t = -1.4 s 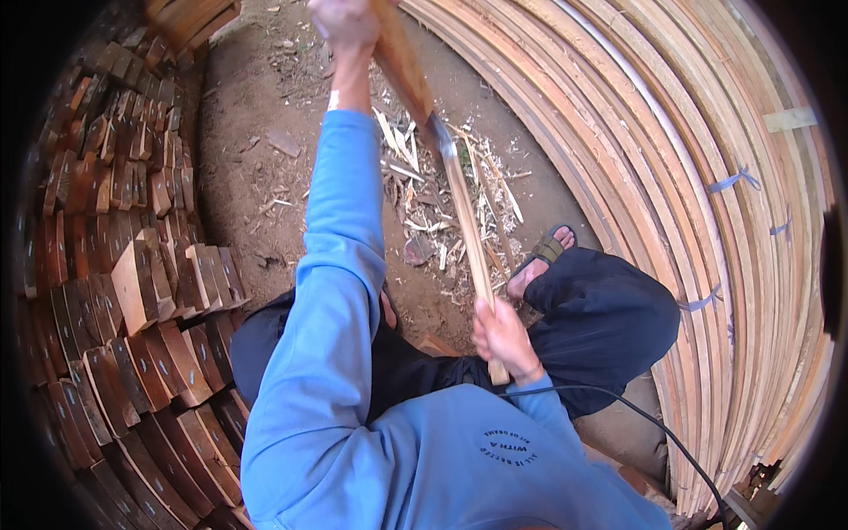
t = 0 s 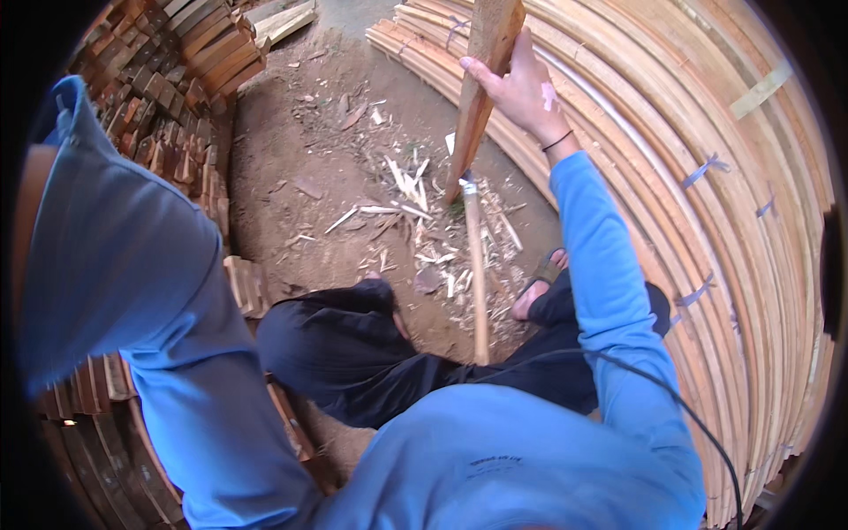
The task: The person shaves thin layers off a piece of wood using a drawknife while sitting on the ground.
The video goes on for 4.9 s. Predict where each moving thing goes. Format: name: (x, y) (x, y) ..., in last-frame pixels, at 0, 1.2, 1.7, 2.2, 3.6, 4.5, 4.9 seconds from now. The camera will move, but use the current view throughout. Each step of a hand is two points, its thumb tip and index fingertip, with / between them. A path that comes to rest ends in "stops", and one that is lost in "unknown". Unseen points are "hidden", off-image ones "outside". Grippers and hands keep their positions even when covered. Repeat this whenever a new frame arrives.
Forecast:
long tapered wooden plank: (480, 86) (455, 103) (444, 98) (452, 98) (417, 92) (398, 109) (403, 123)
long wooden-handled knife: (476, 258) (476, 258) (476, 258) (476, 258) (473, 254) (483, 277) (480, 268)
left hand: (223, 50)/(202, 18) (162, 149)/(130, 97) (144, 186)/(97, 132) (472, 101)/(457, 70) (429, 70)/(433, 77) (400, 67)/(402, 71) (393, 67)/(397, 71)
right hand: (464, 72)/(506, 43) (431, 87)/(474, 47) (423, 86)/(465, 45) (427, 77)/(470, 51) (483, 312)/(481, 323) (495, 341)/(494, 352) (491, 338)/(491, 347)

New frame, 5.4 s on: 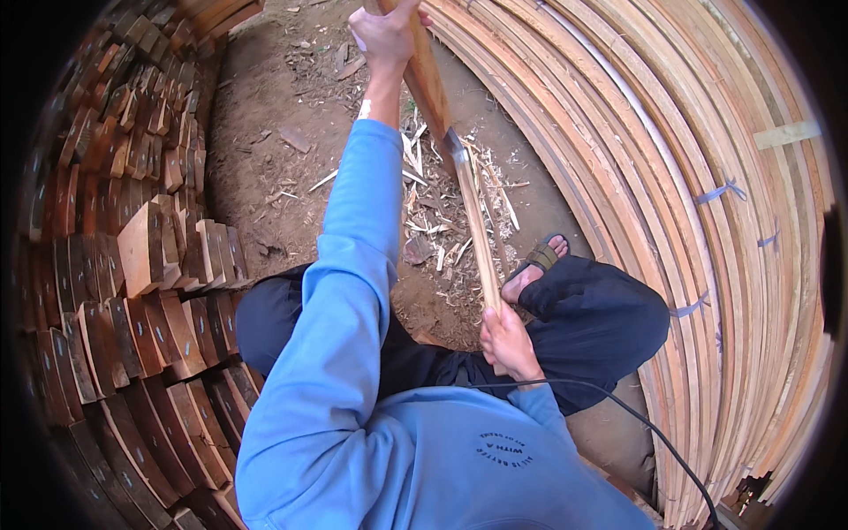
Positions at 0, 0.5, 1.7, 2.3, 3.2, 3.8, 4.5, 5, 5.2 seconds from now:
long tapered wooden plank: (421, 69) (426, 80) (428, 90) (430, 86) (421, 89) (416, 90) (429, 94) (424, 92) (432, 94)
long wooden-handled knife: (478, 236) (474, 237) (480, 251) (482, 247) (481, 249) (478, 248) (483, 247) (485, 253) (477, 242)
left hand: outside outside outside outside outside/(403, 4) outside/(398, 3) outside/(404, 1) outside/(413, 0) outside
right hand: (486, 310)/(483, 318) (476, 310)/(475, 316) (481, 320)/(482, 326) (482, 320)/(482, 325) (481, 329)/(483, 336) (479, 331)/(479, 334) (485, 333)/(486, 338) (486, 334)/(490, 339) (479, 317)/(482, 322)

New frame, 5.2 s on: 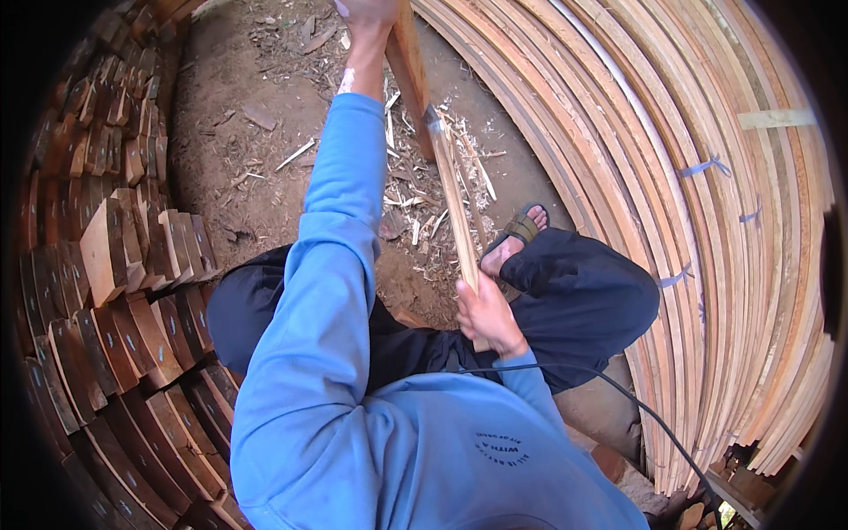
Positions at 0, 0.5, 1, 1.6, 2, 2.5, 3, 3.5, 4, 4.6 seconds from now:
long tapered wooden plank: (405, 60) (403, 65) (398, 61) (397, 61) (384, 61) (395, 60) (380, 61) (390, 62) (393, 82) (362, 46)
long wooden-handled knife: (457, 215) (460, 221) (453, 215) (452, 215) (456, 228) (452, 219) (454, 227) (454, 214) (482, 247) (515, 219)
right hand: (461, 294)/(465, 299) (461, 299)/(464, 301) (456, 291)/(460, 292) (457, 293)/(458, 294) (460, 315)/(459, 307) (454, 300)/(454, 297) (461, 316)/(460, 312) (460, 303)/(463, 304) (511, 335)/(504, 337) (564, 285)/(552, 298)

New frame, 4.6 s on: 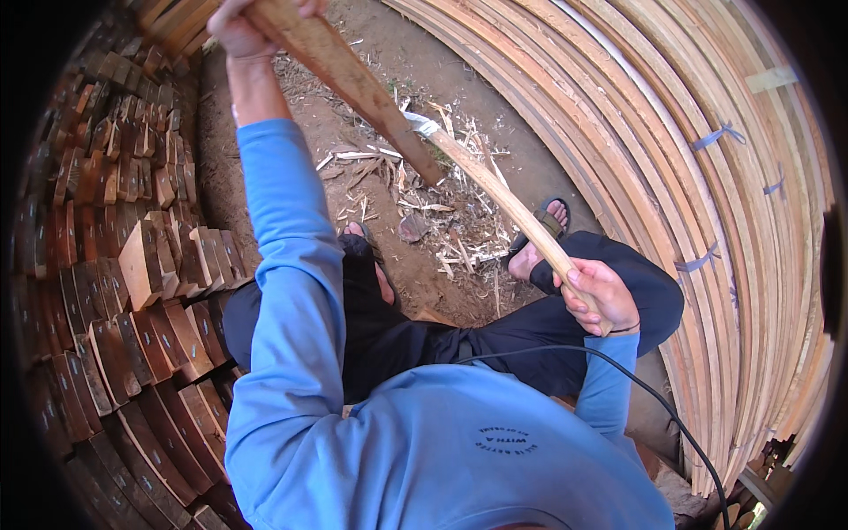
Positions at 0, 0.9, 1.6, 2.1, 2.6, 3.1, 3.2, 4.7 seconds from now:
long tapered wooden plank: (338, 69) (280, 41) outside (489, 56) (541, 105) (533, 126) (533, 127) (440, 54)
long wooden-handled knife: (514, 208) (463, 154) (452, 190) stops
right hand: (570, 271)/(560, 285) (481, 217)/(478, 217) (471, 152)/(510, 87) (653, 192)/(666, 165) (663, 253)/(671, 227) (659, 247)/(665, 225) (658, 247)/(664, 225) (602, 147)/(586, 140)

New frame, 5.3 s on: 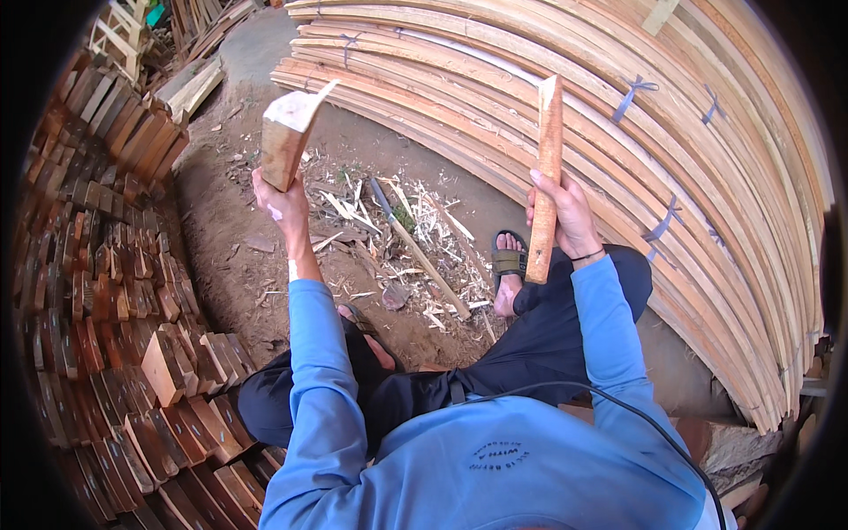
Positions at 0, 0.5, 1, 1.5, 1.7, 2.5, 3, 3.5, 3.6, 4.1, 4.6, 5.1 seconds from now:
long tapered wooden plank: (282, 156) (276, 159) (275, 172) (302, 224) (305, 232) (309, 207) (321, 226) (310, 228) (315, 245) (336, 280) (307, 215) (282, 181)
long wooden-handled knife: (417, 252) (417, 252) (414, 248) (411, 243) (414, 249) (462, 130) (432, 141) (441, 108) (420, 125) (420, 202) (412, 167) (408, 162)
short wooden offcut: (546, 179) (443, 271) (388, 264) stops
left hand: (293, 170)/(270, 168) (294, 145)/(275, 131) (261, 193)/(253, 153) (260, 224)/(262, 201) (264, 240)/(266, 215) (314, 229)/(288, 220) (325, 247)/(305, 224) (321, 242)/(299, 230) (325, 260)/(304, 252) (348, 284)/(330, 271) (316, 234)/(299, 210) (296, 192)/(272, 190)
right hand: (534, 175)/(534, 179) (435, 283)/(447, 269) (444, 295)/(455, 284) (450, 290)/(452, 290) (434, 289)/(447, 288) (451, 194)/(451, 186) (420, 165)/(424, 162) (446, 158)/(453, 172) (436, 177)/(444, 189) (461, 252)/(463, 249) (480, 230)/(488, 232) (481, 237)/(490, 244)

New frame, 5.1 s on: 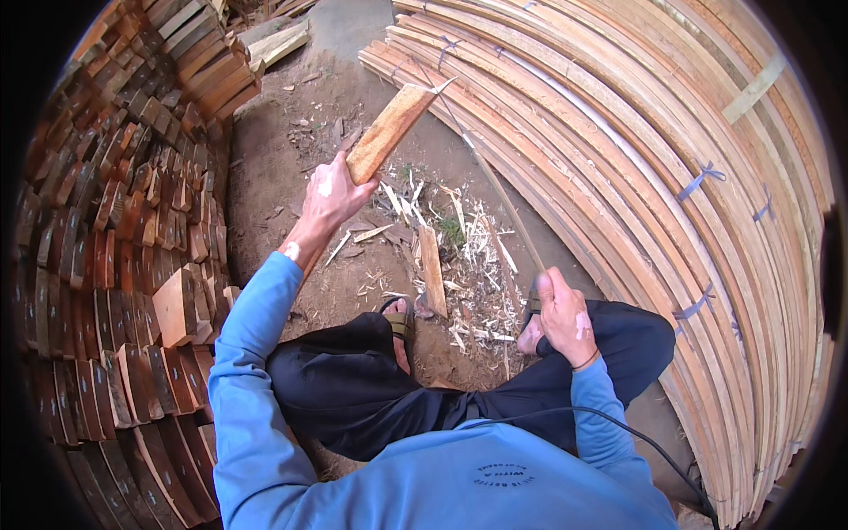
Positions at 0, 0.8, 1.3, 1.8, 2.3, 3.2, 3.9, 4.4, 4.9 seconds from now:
long tapered wooden plank: (362, 162) (331, 195) (331, 184) (372, 244) (384, 277) (330, 214) (317, 245) (330, 255) (357, 285)
long wooden-handled knife: (497, 185) (476, 210) (461, 225) (469, 261) (474, 283) (449, 227) (387, 224) (387, 231) (422, 256)
short wooden offcut: (432, 272) (432, 272) (432, 272) (432, 272) (432, 272) (432, 272) (385, 252) (374, 281) (374, 281)
left hand: (373, 177)/(348, 167) (352, 199)/(331, 184) (337, 197)/(313, 192) (379, 259)/(359, 240) (396, 283)/(383, 262) (340, 227)/(320, 221) (332, 252)/(311, 248) (340, 263)/(323, 258) (384, 280)/(353, 259)
right hand: (543, 277)/(547, 285) (523, 281)/(531, 289) (511, 296)/(516, 303) (507, 313)/(515, 320) (505, 332)/(514, 332) (434, 275)/(453, 276) (391, 277)/(407, 263) (391, 274)/(403, 270) (419, 301)/(438, 294)

